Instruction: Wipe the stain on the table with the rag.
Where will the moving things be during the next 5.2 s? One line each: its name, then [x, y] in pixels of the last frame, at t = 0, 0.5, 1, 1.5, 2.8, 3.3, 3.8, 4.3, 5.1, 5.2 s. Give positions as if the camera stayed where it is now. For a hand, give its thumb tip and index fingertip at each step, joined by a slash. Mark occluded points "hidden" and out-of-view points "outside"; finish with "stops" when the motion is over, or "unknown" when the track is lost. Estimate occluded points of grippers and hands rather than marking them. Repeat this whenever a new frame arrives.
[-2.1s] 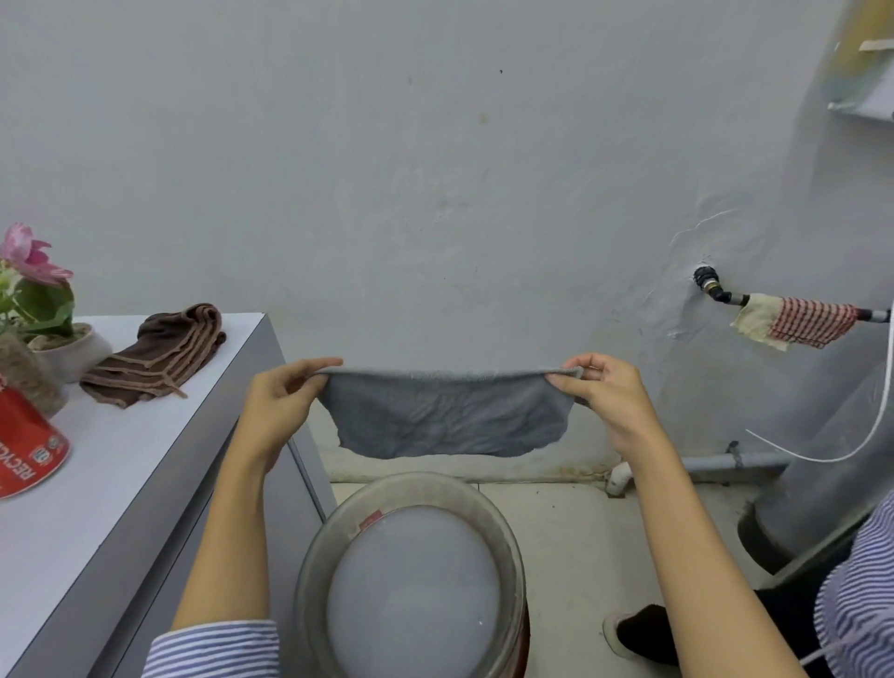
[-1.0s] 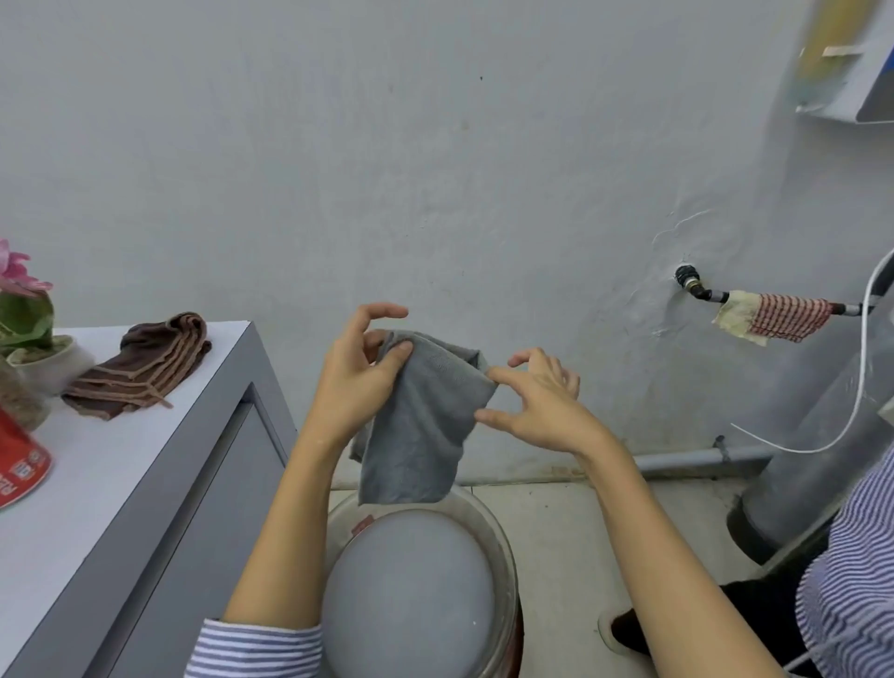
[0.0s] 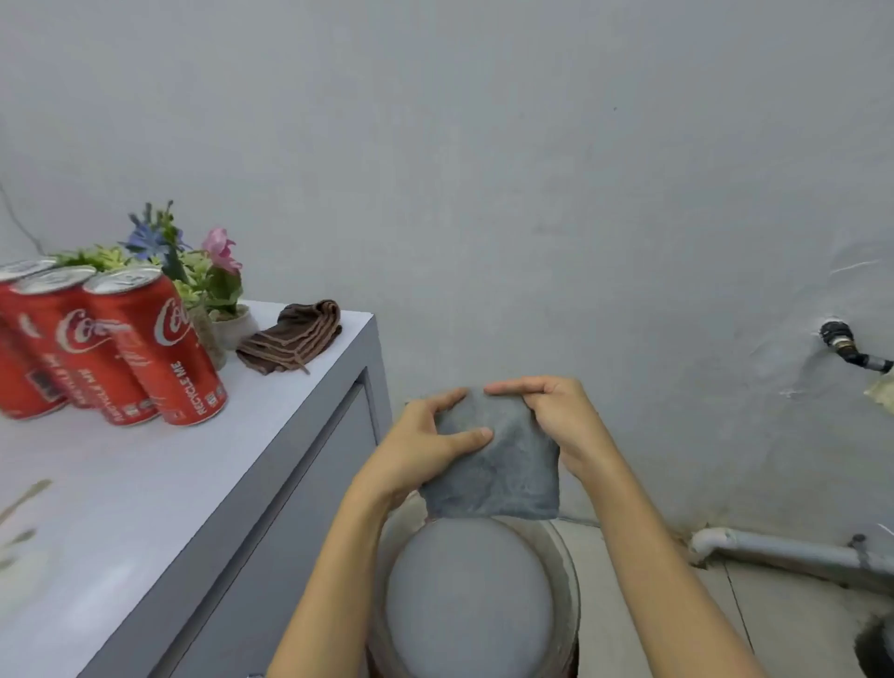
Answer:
gray rag: [496, 464] [83, 554] outside outside outside outside outside [107, 504] outside outside
left hand: [494, 433]/[470, 388] [54, 552]/outside unknown
right hand: [523, 403]/[484, 393] [92, 451]/[50, 440] outside outside outside outside outside [44, 465]/[99, 438] outside outside

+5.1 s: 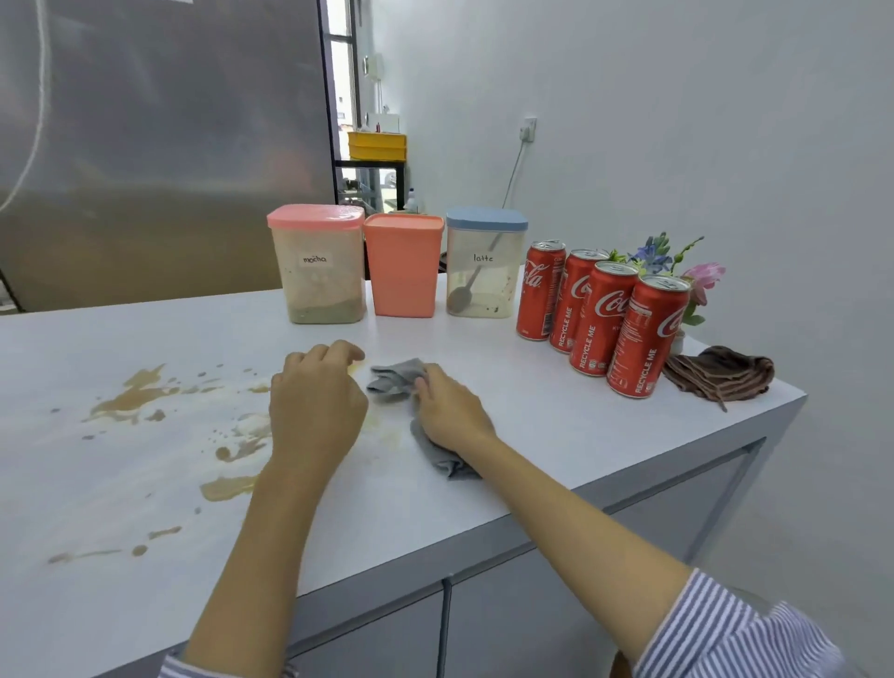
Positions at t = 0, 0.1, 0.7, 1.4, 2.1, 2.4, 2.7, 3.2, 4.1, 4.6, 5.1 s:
gray rag: [423, 417] [398, 436] [333, 451] [368, 442] [342, 431] [428, 443] [346, 446] [312, 454] [351, 393] [398, 360] [472, 371]
left hand: [325, 378]/[349, 346] [304, 369]/[333, 339] [105, 442]/[146, 411] [201, 413]/[235, 390] [199, 426]/[236, 396] [198, 435]/[238, 404] [203, 436]/[242, 405] [206, 428]/[242, 403] [216, 412]/[246, 389] [221, 404]/[255, 396] [222, 413]/[256, 396]
right hand: [422, 375]/[422, 376] [390, 387]/[382, 388] [337, 414]/[340, 396] [368, 419]/[364, 393] [341, 411]/[333, 381] [436, 428]/[422, 390] [359, 417]/[340, 388] [324, 426]/[321, 392] [361, 364]/[351, 342] [401, 339]/[400, 323] [470, 337]/[466, 325]

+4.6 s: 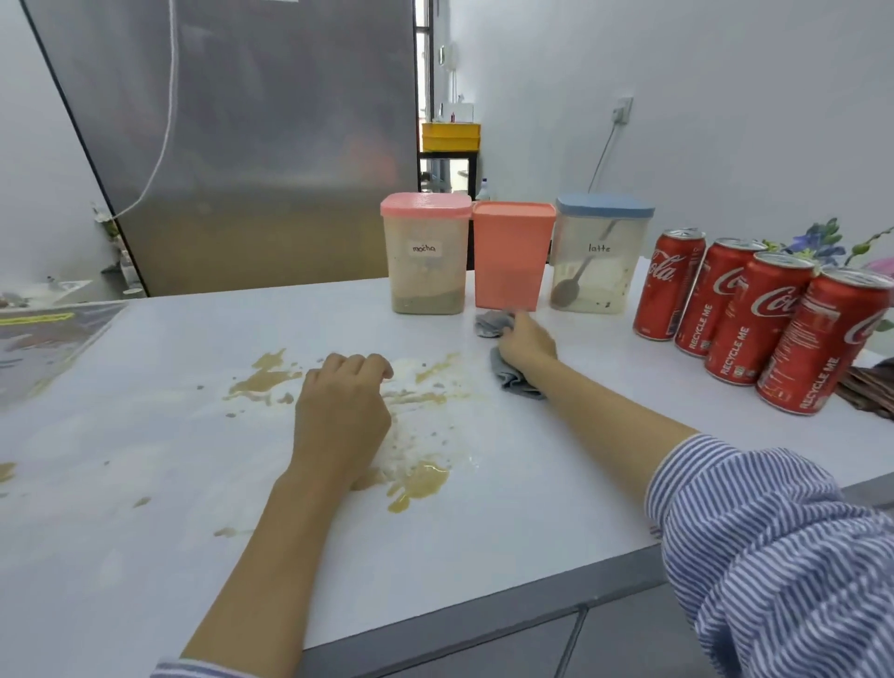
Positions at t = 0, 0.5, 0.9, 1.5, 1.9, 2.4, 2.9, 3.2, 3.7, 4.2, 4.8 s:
gray rag: [506, 354] [591, 370] [448, 420] [508, 346] [496, 370] [428, 443] [427, 401] [460, 381] [461, 395] [465, 423] [559, 459]
left hand: [357, 391]/[380, 384] [356, 399]/[383, 384] [350, 395]/[375, 380] [349, 396]/[374, 382] [340, 408]/[367, 386] [344, 392]/[372, 362] [264, 402]/[300, 374] [262, 417]/[305, 396] [267, 417]/[307, 403] [268, 424]/[307, 414] [223, 417]/[265, 375]
right hand: [512, 332]/[508, 315] [592, 334]/[584, 320] [442, 376]/[429, 367] [511, 320]/[510, 311] [495, 332]/[477, 325] [428, 412]/[401, 387] [432, 369]/[419, 352] [460, 343]/[448, 337] [455, 354]/[440, 348] [463, 385]/[452, 374] [563, 421]/[545, 399]

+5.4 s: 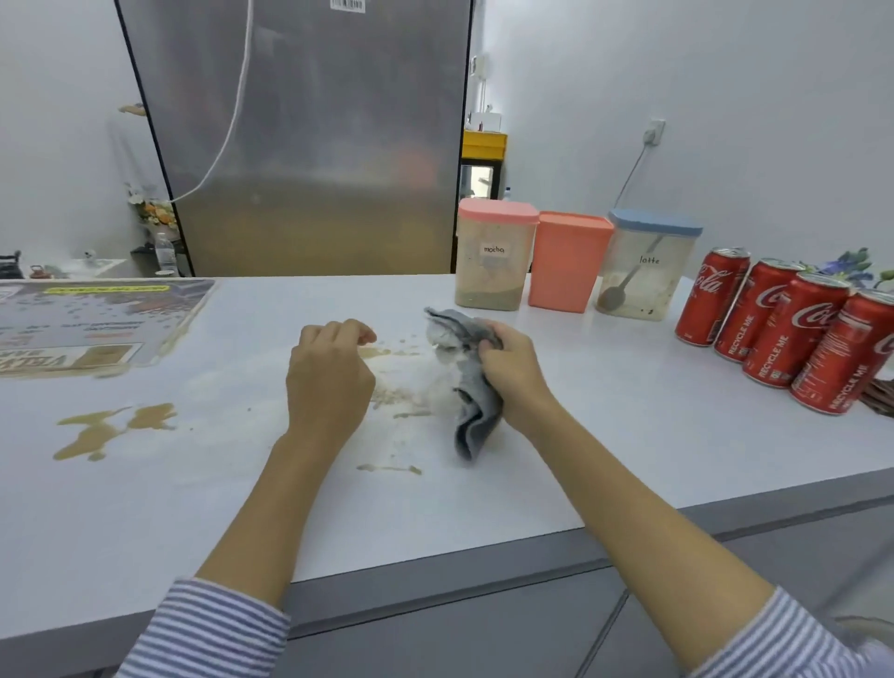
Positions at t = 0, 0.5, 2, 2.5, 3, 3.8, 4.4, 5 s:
gray rag: [468, 377] [468, 443] [481, 435] [410, 427] [471, 404] [527, 396] [452, 397] [436, 358]
left hand: [339, 364]/[365, 339] [357, 369]/[385, 350] [359, 379]/[385, 373] [333, 373]/[355, 358] [325, 383]/[348, 360] [333, 391]/[357, 371] [329, 378]/[350, 358] [329, 360]/[351, 346]
right hand: [487, 349]/[465, 326] [469, 414]/[449, 389] [482, 407]/[463, 383] [424, 404]/[407, 374] [470, 383]/[454, 357] [525, 370]/[519, 344] [457, 365]/[437, 353] [432, 330]/[433, 317]

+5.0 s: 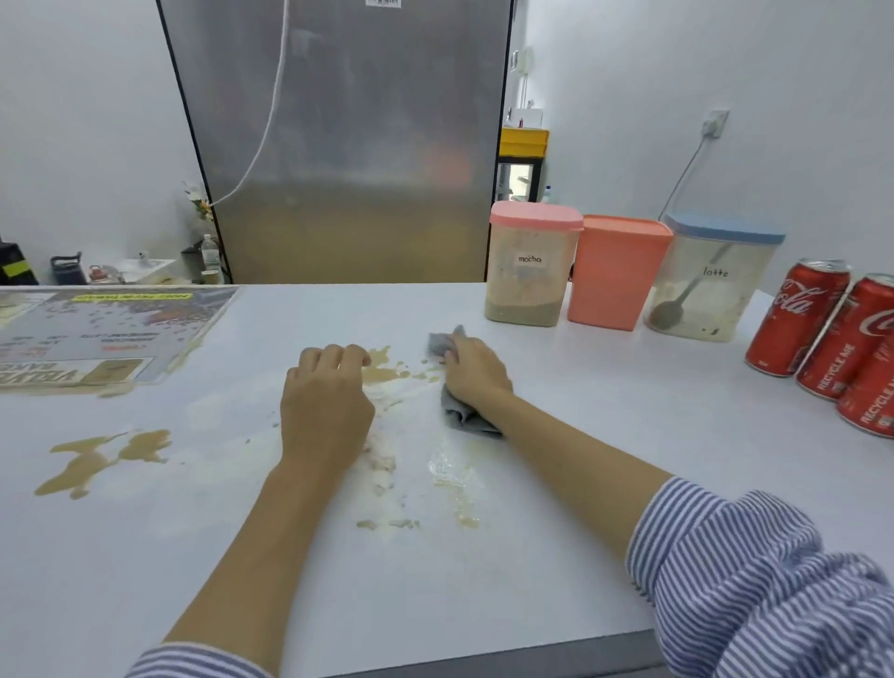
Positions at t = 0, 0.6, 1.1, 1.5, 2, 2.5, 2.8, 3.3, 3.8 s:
gray rag: [460, 382] [575, 415] [553, 419] [418, 474] [606, 402] [469, 451] [576, 487] [430, 527] [450, 529]
left hand: [334, 392]/[361, 373] [331, 397]/[355, 373] [320, 407]/[347, 381] [317, 410]/[341, 383] [330, 409]/[360, 388] [334, 406]/[361, 383] [331, 398]/[362, 377] [459, 567]/[449, 502] [409, 521]/[449, 472]
right hand: [456, 351]/[458, 335] [571, 385]/[555, 370] [552, 367]/[528, 355] [429, 437]/[407, 407] [624, 382]/[622, 361] [464, 400]/[443, 389] [582, 464]/[546, 428] [466, 488]/[404, 447] [482, 518]/[468, 471]

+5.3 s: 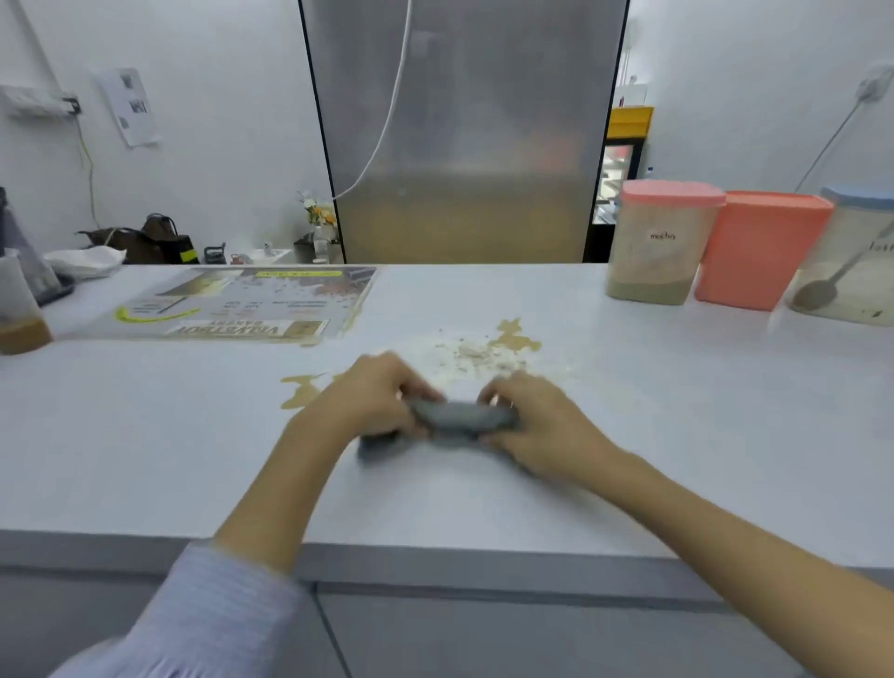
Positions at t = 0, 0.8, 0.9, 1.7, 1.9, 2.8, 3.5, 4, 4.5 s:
gray rag: [447, 426] [281, 421] [316, 413] [359, 426] [439, 434] [396, 435] [509, 401] [527, 459] [412, 411]
left hand: [420, 428]/[448, 397] [312, 364]/[279, 369] [331, 374]/[308, 353] [351, 395]/[370, 376] [429, 393]/[462, 375] [379, 387]/[404, 369] [487, 364]/[498, 351] [525, 424]/[539, 415] [422, 378]/[426, 369]
right hand: [476, 433]/[478, 401] [419, 349]/[419, 347] [452, 349]/[448, 349] [490, 350]/[484, 356] [493, 341]/[487, 347] [575, 338]/[566, 344] [597, 337]/[583, 335] [561, 358]/[550, 357] [574, 356]/[563, 357]

